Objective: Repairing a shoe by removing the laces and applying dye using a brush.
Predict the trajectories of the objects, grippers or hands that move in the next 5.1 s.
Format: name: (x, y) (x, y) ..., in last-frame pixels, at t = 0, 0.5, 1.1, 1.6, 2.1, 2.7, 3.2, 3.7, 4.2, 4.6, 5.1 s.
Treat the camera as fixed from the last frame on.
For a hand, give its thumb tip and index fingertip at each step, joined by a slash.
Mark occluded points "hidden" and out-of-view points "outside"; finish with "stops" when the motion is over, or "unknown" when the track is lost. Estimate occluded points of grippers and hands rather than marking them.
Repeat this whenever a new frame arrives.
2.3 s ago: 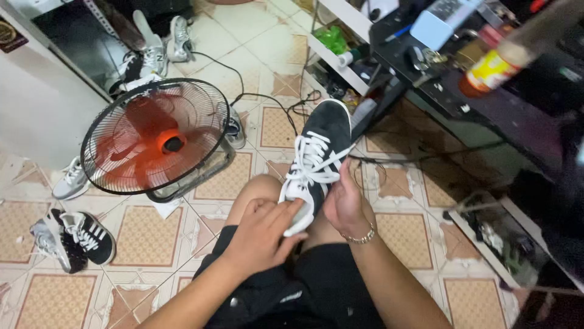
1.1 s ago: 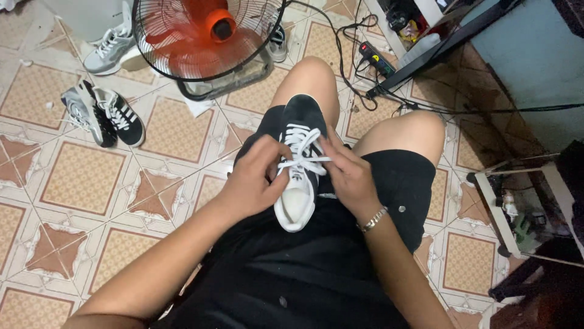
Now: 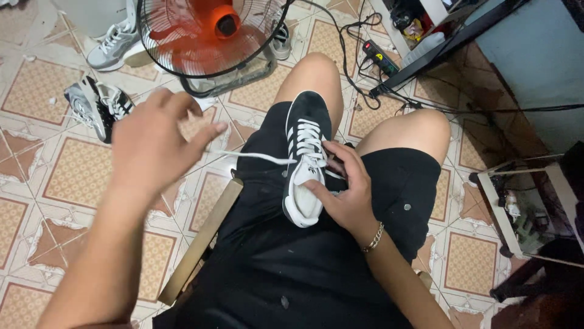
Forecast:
black sneaker with white stripes: (306, 159) (305, 156) (297, 162) stops
white shoelace: (306, 148) (310, 147) (299, 166) (284, 155) (296, 151) (307, 154) (307, 150) (295, 146) (283, 148) (282, 147) (279, 142)
left hand: (224, 128)/(195, 116) (295, 183)/(307, 175) (270, 233)/(275, 229) (231, 151)/(234, 147) (289, 180)/(292, 137) (285, 183)/(295, 141) (288, 180)/(282, 141) (288, 161)/(286, 158) (259, 148)/(261, 133) (208, 101)/(193, 106) (149, 114)/(142, 91)
right hand: (305, 182)/(326, 143) (324, 168)/(347, 136) (324, 179)/(343, 142) (306, 175)/(309, 151) (311, 151)/(309, 158) (363, 134)/(369, 154) (404, 135)/(426, 158) (302, 174)/(320, 135) (305, 188)/(319, 137) (313, 184)/(312, 141) (307, 183)/(313, 149)

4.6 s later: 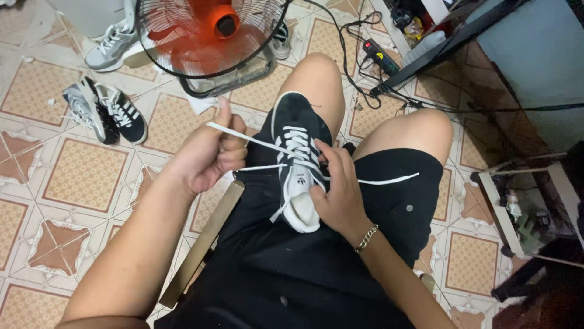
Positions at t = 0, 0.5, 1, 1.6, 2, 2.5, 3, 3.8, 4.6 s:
white shoelace: (287, 148) (284, 143) (294, 150) (300, 155) (305, 157) (314, 163) (297, 154) (287, 149) (299, 149)
left hand: (214, 103)/(200, 108) (155, 116)/(147, 93) (294, 175)/(296, 119) (298, 180)/(304, 132) (286, 179)/(298, 133) (279, 175)/(281, 142) (283, 167)/(287, 143) (235, 99)/(228, 90) (217, 165)/(213, 114)
right hand: (319, 185)/(318, 142) (313, 183)/(318, 150) (295, 166)/(298, 161) (308, 157)/(311, 157) (359, 151)/(370, 133) (525, 164)/(541, 162) (300, 189)/(314, 150) (316, 191)/(324, 149) (328, 150)/(322, 144)

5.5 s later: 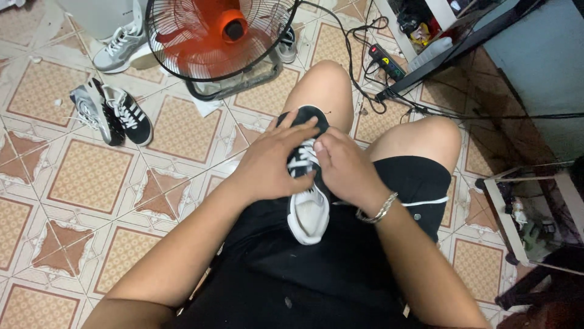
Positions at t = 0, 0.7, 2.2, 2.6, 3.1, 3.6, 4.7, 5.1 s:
white shoelace: (306, 155) (306, 154) (333, 156) (342, 156) (321, 147) (315, 152) (279, 146) (291, 139)
left hand: (309, 174)/(317, 126) (296, 169)/(296, 129) (298, 174)/(300, 130) (293, 178)/(298, 143) (303, 153)/(303, 145) (301, 157)/(291, 155) (151, 82)/(145, 95) (200, 162)/(192, 120)
right hand: (315, 146)/(320, 149) (322, 157)/(325, 152) (407, 154)/(433, 135) (499, 185)/(513, 162) (310, 191)/(339, 143) (324, 186)/(349, 138) (322, 193)/(342, 144) (334, 181)/(337, 146)

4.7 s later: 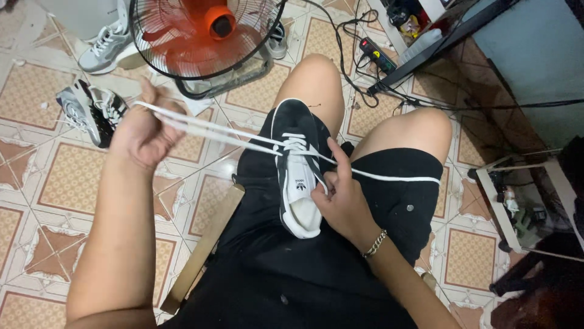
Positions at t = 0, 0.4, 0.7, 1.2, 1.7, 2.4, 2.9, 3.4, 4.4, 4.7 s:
black sneaker with white stripes: (297, 168) (302, 162) (302, 169) (301, 170) (302, 182) (302, 179) (310, 177) (307, 177) stops
white shoelace: (274, 143) (285, 136) (297, 142) (295, 149) (299, 170) (338, 177) (345, 165) (341, 151) (310, 151) (306, 149)
left hand: (145, 81)/(139, 93) (194, 160)/(186, 119) (302, 155)/(298, 104) (288, 169)/(302, 109) (289, 193)/(315, 127) (281, 183)/(306, 122) (298, 173)/(316, 124) (302, 171)/(311, 129) stops
right hand: (317, 190)/(336, 140) (328, 177)/(331, 143) (315, 139)/(320, 132) (300, 159)/(304, 153) (306, 183)/(312, 180) (510, 197)/(496, 217) (497, 157)/(489, 193) (479, 135)/(503, 119) (305, 162)/(313, 155) (308, 155)/(305, 145)

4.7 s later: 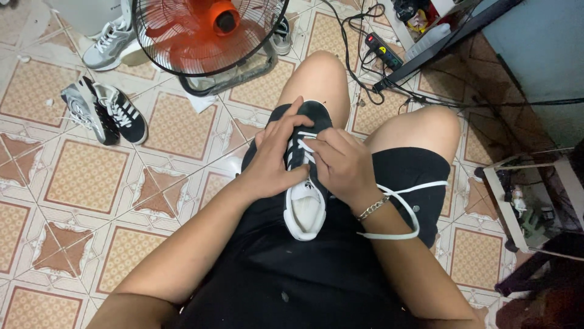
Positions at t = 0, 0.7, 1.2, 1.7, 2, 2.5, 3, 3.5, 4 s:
black sneaker with white stripes: (306, 172) (305, 174) (308, 172) (311, 169) (310, 170) (310, 168) (309, 183) (312, 182) (317, 181)
white shoelace: (308, 146) (299, 144) (284, 136) (269, 132) (237, 129) (230, 137) (303, 151) (347, 152) (393, 162)
left hand: (305, 172)/(309, 124) (289, 145)/(276, 145) (256, 105)/(245, 101) (188, 73)/(190, 85) (146, 87)/(138, 107) (119, 166)/(103, 134) (308, 160)/(325, 113) (308, 167)/(324, 125) (305, 163)/(306, 142)
right hand: (310, 152)/(306, 141) (300, 157)/(305, 143) (308, 157)/(316, 124) (311, 156)/(319, 127) (311, 156)/(320, 125) (315, 142)/(316, 126) (312, 143)/(316, 143) (396, 151)/(406, 156) (482, 146)/(488, 182)

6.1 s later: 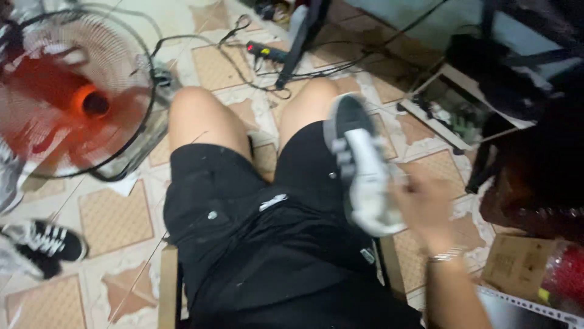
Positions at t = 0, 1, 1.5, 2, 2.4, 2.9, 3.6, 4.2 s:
black sneaker with white stripes: (363, 164) (287, 194) hidden hidden hidden hidden hidden hidden
white shoelace: hidden (331, 91) (378, 145) outside outside stops
left hand: (30, 270)/(53, 266) (285, 23)/outside (356, 129)/(370, 114) (282, 149)/(290, 141) (290, 141)/(294, 139) (282, 134)/(284, 130) (285, 136)/(286, 133) (280, 148)/(286, 138)
right hand: (389, 180)/(395, 169) (442, 159)/(435, 170) (383, 141)/(385, 136) outside outside outside outside outside

